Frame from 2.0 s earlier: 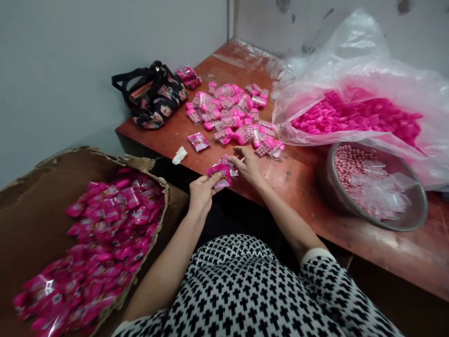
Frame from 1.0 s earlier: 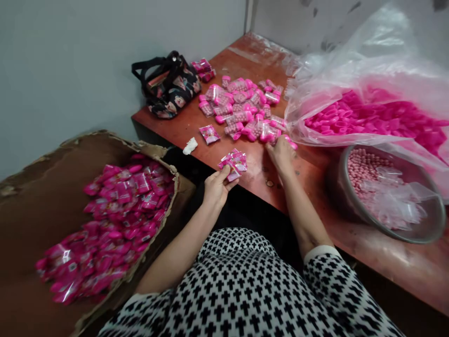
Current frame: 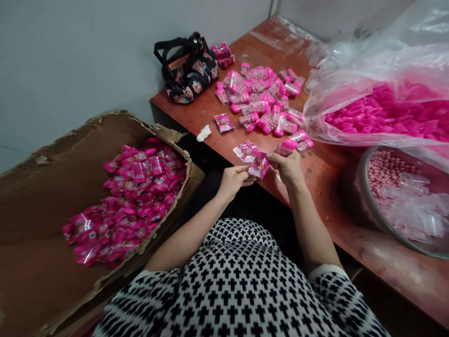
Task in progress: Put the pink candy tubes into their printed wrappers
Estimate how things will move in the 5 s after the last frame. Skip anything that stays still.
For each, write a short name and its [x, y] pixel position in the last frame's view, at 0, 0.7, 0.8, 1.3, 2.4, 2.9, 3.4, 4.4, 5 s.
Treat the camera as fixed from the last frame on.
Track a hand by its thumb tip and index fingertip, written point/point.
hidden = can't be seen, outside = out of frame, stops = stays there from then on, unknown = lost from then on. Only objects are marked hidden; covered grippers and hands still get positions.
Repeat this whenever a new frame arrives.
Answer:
pink-capped candy tube: [287, 149] [280, 151] [279, 151] [274, 146] [263, 177] [264, 178] [266, 176] [268, 167] [253, 164]
pink printed wrapper: [259, 166] [259, 168] [259, 169] [252, 160] [253, 165] [255, 163] [258, 165] [267, 158] [251, 158]
left hand: [252, 173]/[256, 168] [256, 172]/[257, 176] [253, 173]/[255, 176] [251, 162]/[249, 166] [249, 162]/[248, 160] [251, 159]/[251, 159] [255, 159]/[254, 161] [271, 167]/[268, 172] [254, 169]/[255, 174]
right hand: [265, 156]/[275, 159] [262, 157]/[268, 156] [260, 157]/[267, 157] [266, 153]/[268, 153] [261, 183]/[261, 181] [262, 184]/[261, 182] [262, 181]/[262, 180] [265, 176]/[264, 178] [255, 172]/[259, 171]

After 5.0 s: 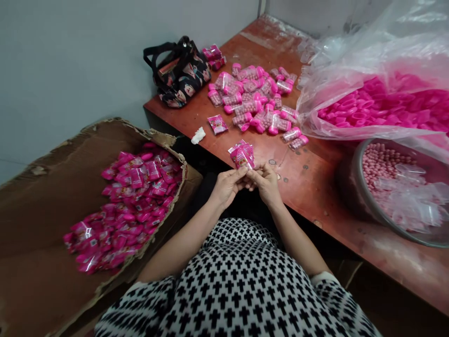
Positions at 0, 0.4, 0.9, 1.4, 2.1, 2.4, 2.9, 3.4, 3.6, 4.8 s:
pink-capped candy tube: [246, 164] [152, 177] hidden hidden hidden hidden hidden hidden hidden hidden
pink printed wrapper: [245, 158] [152, 177] hidden hidden hidden hidden hidden hidden hidden hidden
pink-capped candy tube: [299, 142] [299, 142] [299, 142] [299, 142] [299, 142] [299, 142] [300, 143] [258, 171] [256, 171] [260, 166]
pink printed wrapper: hidden hidden [246, 151] [225, 151] [252, 166] [253, 168] [245, 163] [249, 162] [250, 158] [253, 151]
pink printed wrapper: [236, 151] [236, 151] [243, 146] [245, 147] [238, 150] stops
left hand: [247, 169]/[249, 174] [230, 159]/[228, 150] [246, 158]/[247, 150] [230, 150]/[228, 157] [255, 163]/[252, 165] [254, 162]/[251, 164] [243, 157]/[242, 159] [242, 156]/[244, 157] [245, 156]/[246, 158] [258, 160]/[259, 165]
right hand: [248, 172]/[254, 170] [252, 167]/[254, 172] [255, 149]/[257, 146] [242, 146]/[249, 138] [256, 153]/[255, 151] [273, 143]/[273, 146] [297, 145]/[304, 144] [259, 175]/[265, 168] [260, 173]/[264, 169] [260, 170]/[266, 168]

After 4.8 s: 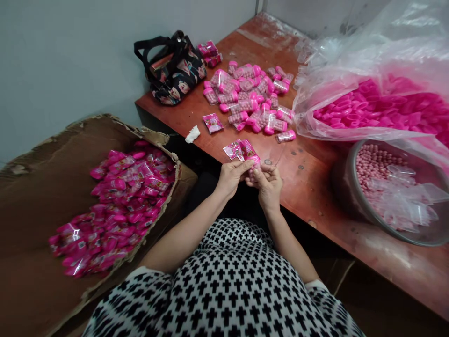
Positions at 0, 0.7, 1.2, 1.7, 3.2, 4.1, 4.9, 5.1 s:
pink-capped candy tube: [255, 167] [244, 176] [238, 172] [243, 168] hidden hidden hidden hidden
pink printed wrapper: [248, 152] [246, 163] [239, 156] [237, 150] hidden hidden hidden hidden
pink-capped candy tube: [286, 136] [286, 136] [286, 136] [286, 136] [286, 136] [286, 136] [286, 136] [279, 154]
pink printed wrapper: hidden hidden hidden hidden [241, 155] [248, 155] [242, 164] [240, 161]
left hand: [253, 161]/[254, 166] [251, 172]/[246, 178] [244, 165]/[244, 171] [242, 159]/[243, 164] [194, 160]/[199, 152] [244, 154]/[244, 155] [242, 156]/[239, 161] [238, 154]/[237, 157]
right hand: [255, 171]/[262, 169] [259, 164]/[259, 159] [262, 154]/[260, 153] [246, 176]/[246, 173] [247, 164]/[249, 168] [252, 149]/[258, 143] [288, 151]/[290, 147] [278, 153]/[285, 159]

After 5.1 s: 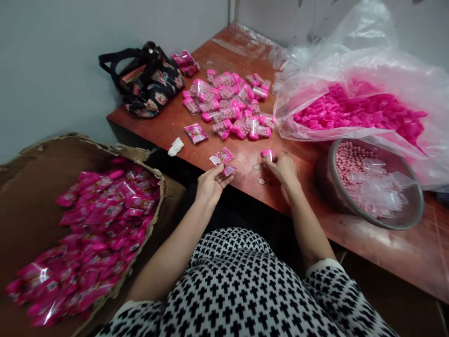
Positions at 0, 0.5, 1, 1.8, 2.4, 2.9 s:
pink-capped candy tube: [267, 158] [238, 184] [240, 181] [239, 182] [233, 181] [227, 182]
pink printed wrapper: [228, 170] [232, 171] [235, 164] [235, 161] [228, 163] [227, 172]
left hand: [225, 164]/[225, 166] [226, 164]/[226, 168] [236, 166]/[233, 167] [243, 170]/[240, 177] [235, 170]/[236, 176] [236, 183]/[238, 188]
right hand: [266, 158]/[273, 162] [242, 184]/[247, 184] [241, 182]/[247, 182] [240, 182]/[243, 183] [240, 187]/[240, 179] [233, 187]/[244, 183]

